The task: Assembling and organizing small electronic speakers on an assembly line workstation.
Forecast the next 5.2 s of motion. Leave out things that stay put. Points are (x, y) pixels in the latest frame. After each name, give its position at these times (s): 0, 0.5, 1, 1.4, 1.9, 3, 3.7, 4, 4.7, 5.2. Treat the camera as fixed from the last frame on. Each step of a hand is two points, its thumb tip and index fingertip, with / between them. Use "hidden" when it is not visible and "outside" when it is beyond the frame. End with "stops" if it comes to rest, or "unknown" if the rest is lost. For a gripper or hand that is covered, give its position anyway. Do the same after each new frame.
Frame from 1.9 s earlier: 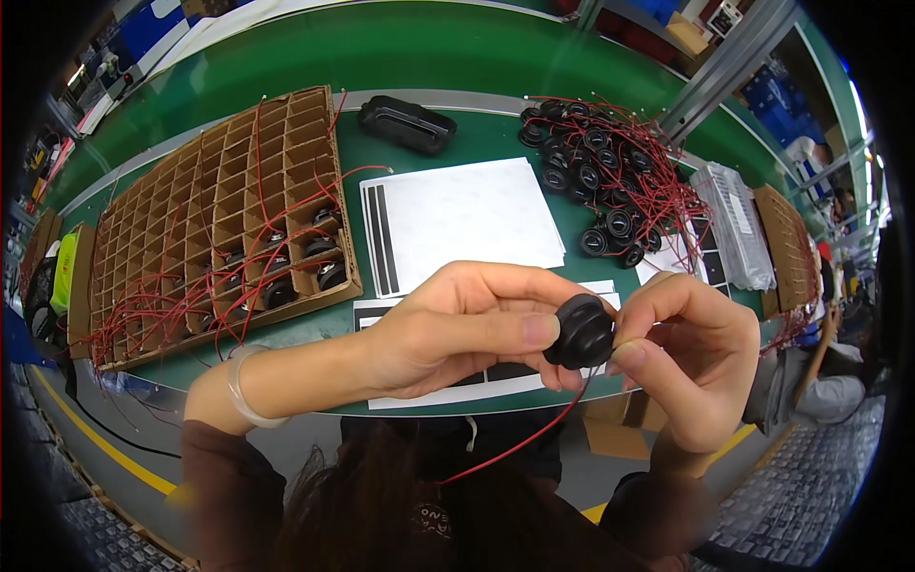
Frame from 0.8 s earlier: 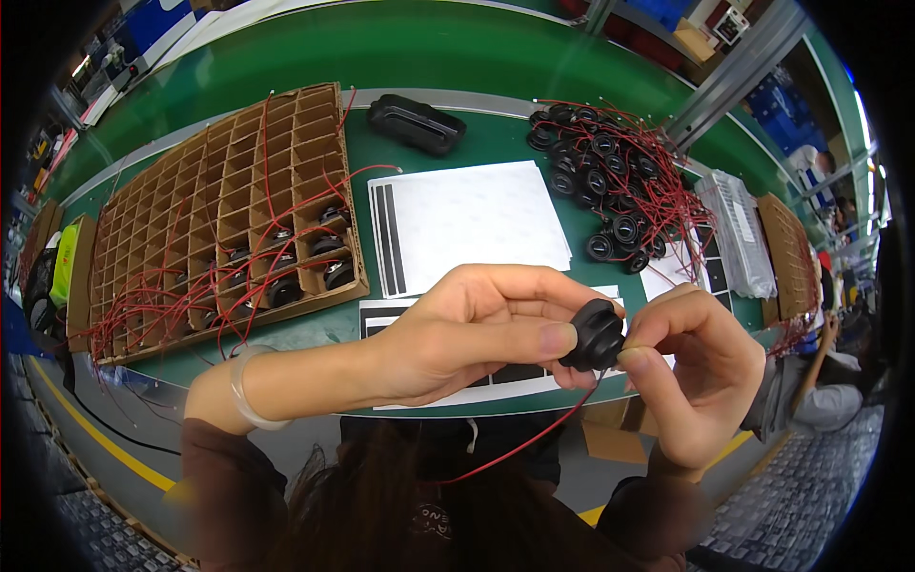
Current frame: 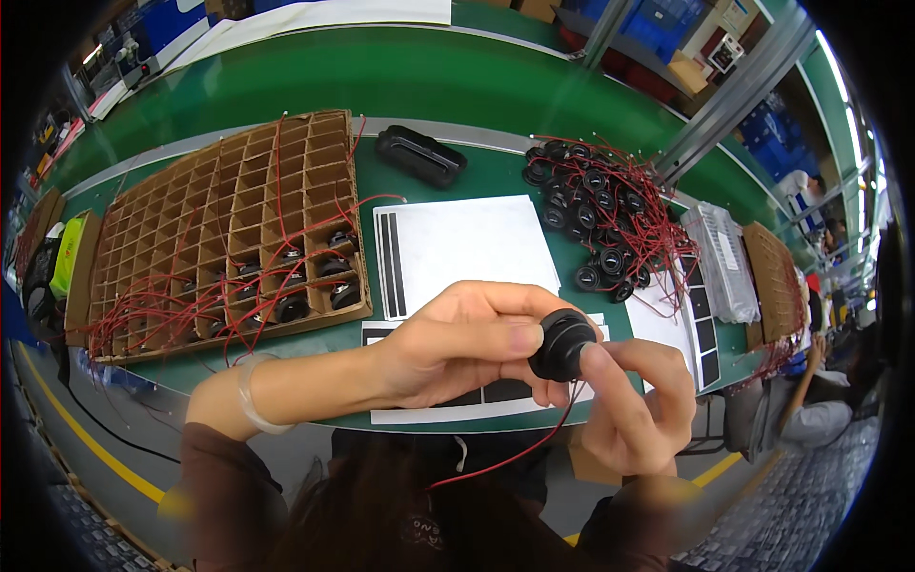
round black speaker with red wire: (563, 345) (531, 204) (466, 270) (439, 287) (413, 292) (98, 274) (116, 287) (116, 289) hidden hidden
left hand: (533, 334)/(582, 332) (521, 246)/(518, 184) (427, 302)/(464, 249) (371, 309)/(391, 244) (410, 283)/(424, 265) (89, 267)/(88, 267) (109, 277)/(106, 276) (110, 279)/(108, 279) (115, 265)/(107, 259) (514, 362)/(489, 339)
right hand: (611, 375)/(585, 359) (637, 331)/(627, 303) (524, 208)/(461, 220) (484, 209)/(483, 211) (452, 218)/(453, 202) (521, 237)/(505, 212) (581, 255)/(569, 236) (595, 264)/(584, 244) (635, 258)/(630, 245) (611, 215)/(621, 216)

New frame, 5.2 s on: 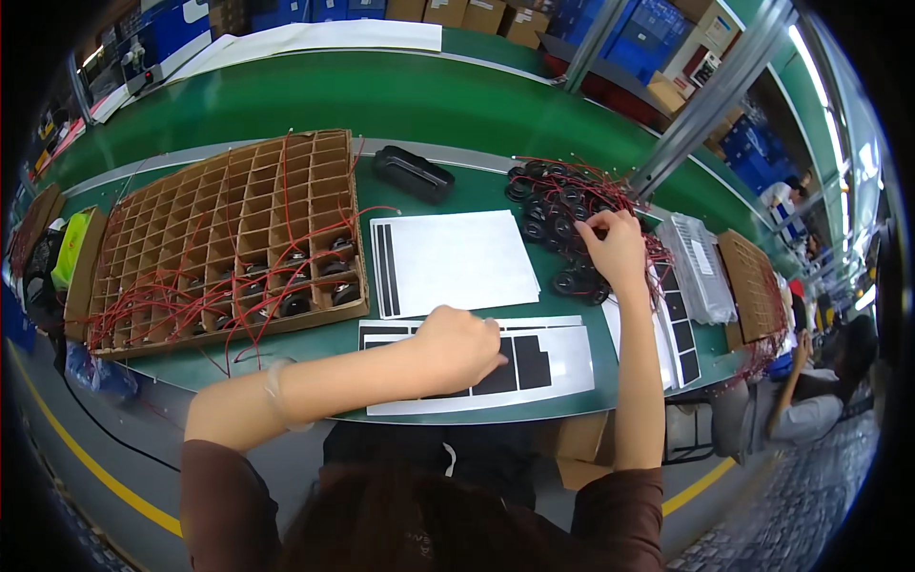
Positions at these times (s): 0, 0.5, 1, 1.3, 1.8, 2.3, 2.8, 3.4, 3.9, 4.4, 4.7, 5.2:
round black speaker with red wire: hidden hidden hidden hidden hidden (616, 155) (590, 191) (529, 271) (506, 304) (480, 342) (467, 347) hidden
left hand: (499, 359)/(475, 339) (497, 366)/(474, 344) (493, 359)/(469, 344) (491, 359)/(468, 344) (490, 359)/(470, 344) (490, 359)/(471, 343) (489, 359)/(471, 345) (505, 308)/(521, 257) (502, 332)/(506, 287) (475, 361)/(484, 326) (461, 364)/(466, 325) (462, 368)/(460, 331)
right hand: (587, 227)/(596, 227) (618, 188)/(618, 195) (607, 185)/(613, 188) (586, 178)/(579, 171) (585, 210)/(584, 200) (637, 165)/(633, 168) (685, 131)/(676, 131) (565, 285)/(567, 295) (549, 363)/(549, 355) (559, 333)/(543, 308) (422, 232)/(419, 220) (400, 229)/(403, 223)

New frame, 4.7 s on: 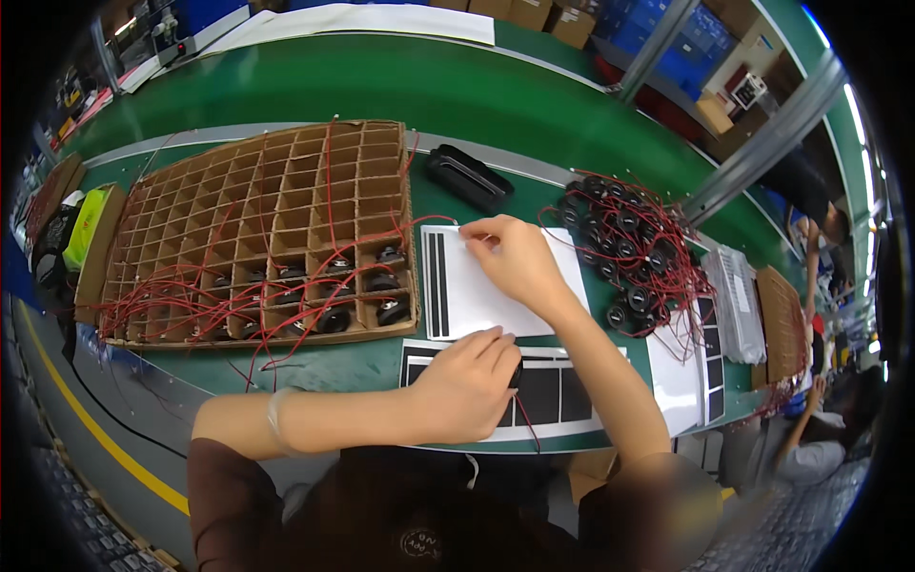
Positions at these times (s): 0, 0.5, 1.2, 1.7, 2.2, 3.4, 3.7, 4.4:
round black speaker with red wire: (513, 375) hidden hidden hidden hidden (584, 424) (588, 401) (588, 316)
thin black foam strip: (443, 283) (443, 283) (443, 283) (441, 285) (453, 268) (592, 349) (638, 377) hidden
left hand: (505, 391)/(516, 353) (504, 395)/(507, 357) (504, 393)/(505, 357) (495, 396)/(504, 358) (502, 396)/(505, 358) (563, 452)/(599, 405) (567, 438)/(604, 384) (576, 296)/(593, 302)
right hand: (474, 245)/(471, 230) (450, 238)/(453, 231) (452, 235)/(458, 233) (455, 232)/(460, 226) (479, 221)/(476, 227) (629, 366)/(668, 320) (630, 363)/(623, 341) (610, 334)/(615, 332)

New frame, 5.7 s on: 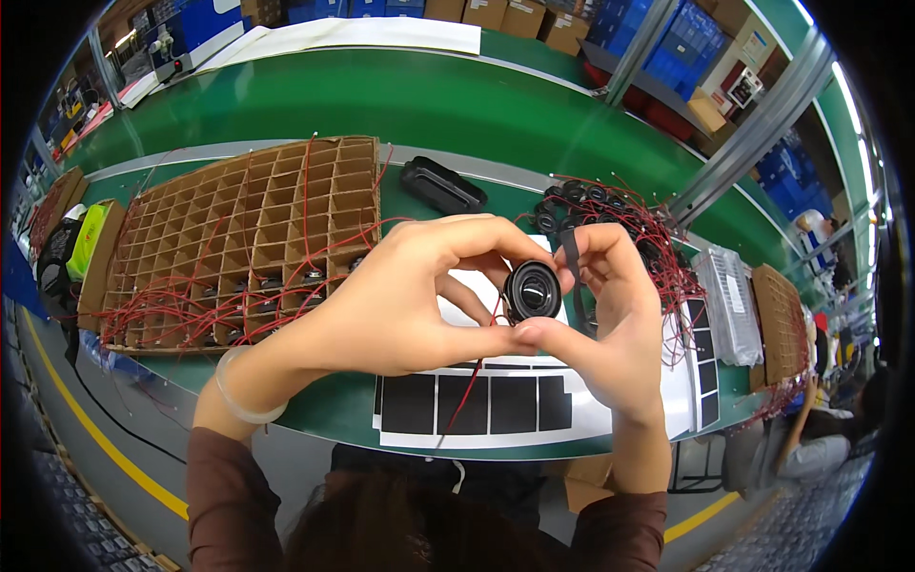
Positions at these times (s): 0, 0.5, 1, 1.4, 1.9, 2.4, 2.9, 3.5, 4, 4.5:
round black speaker with red wire: (532, 292) (511, 246) (510, 251) (514, 251) (517, 250) (515, 251) (511, 237) (511, 217) (491, 198) (499, 214)
thin black foam strip: (575, 275) (598, 254) (546, 280) hidden hidden hidden hidden (561, 237) (537, 234) (538, 250)
left hand: (512, 336)/(542, 260) (496, 246)/(517, 230) (492, 288)/(494, 220) (490, 293)/(494, 229) (493, 298)/(498, 232) (501, 309)/(503, 211) (499, 280)/(492, 178) (490, 226)/(522, 196) (482, 216)/(496, 168) (482, 213)/(506, 189)
right hand: (516, 325)/(564, 256) (597, 259)/(600, 252) (557, 301)/(572, 277) (555, 293)/(572, 274) (559, 290)/(575, 272) (552, 307)/(569, 282) (559, 284)/(565, 244) (546, 261)/(569, 244) (574, 241)/(592, 239) (573, 267)/(589, 255)

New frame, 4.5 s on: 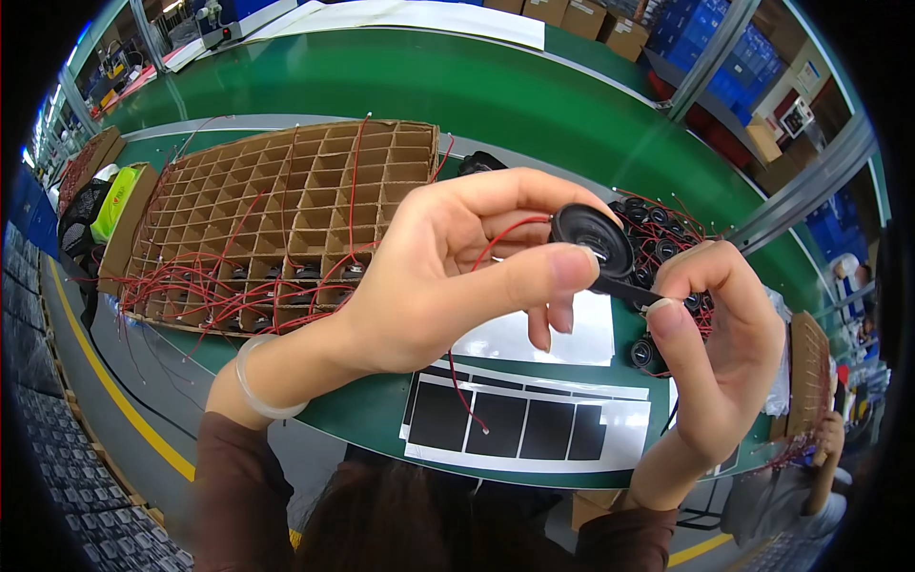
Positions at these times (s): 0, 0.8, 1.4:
round black speaker with red wire: (592, 245) (594, 275) (601, 278)
thin black foam strip: (626, 292) (630, 308) (635, 314)
left hand: (586, 249)/(594, 211) (593, 275)/(603, 250) (598, 272)/(616, 258)

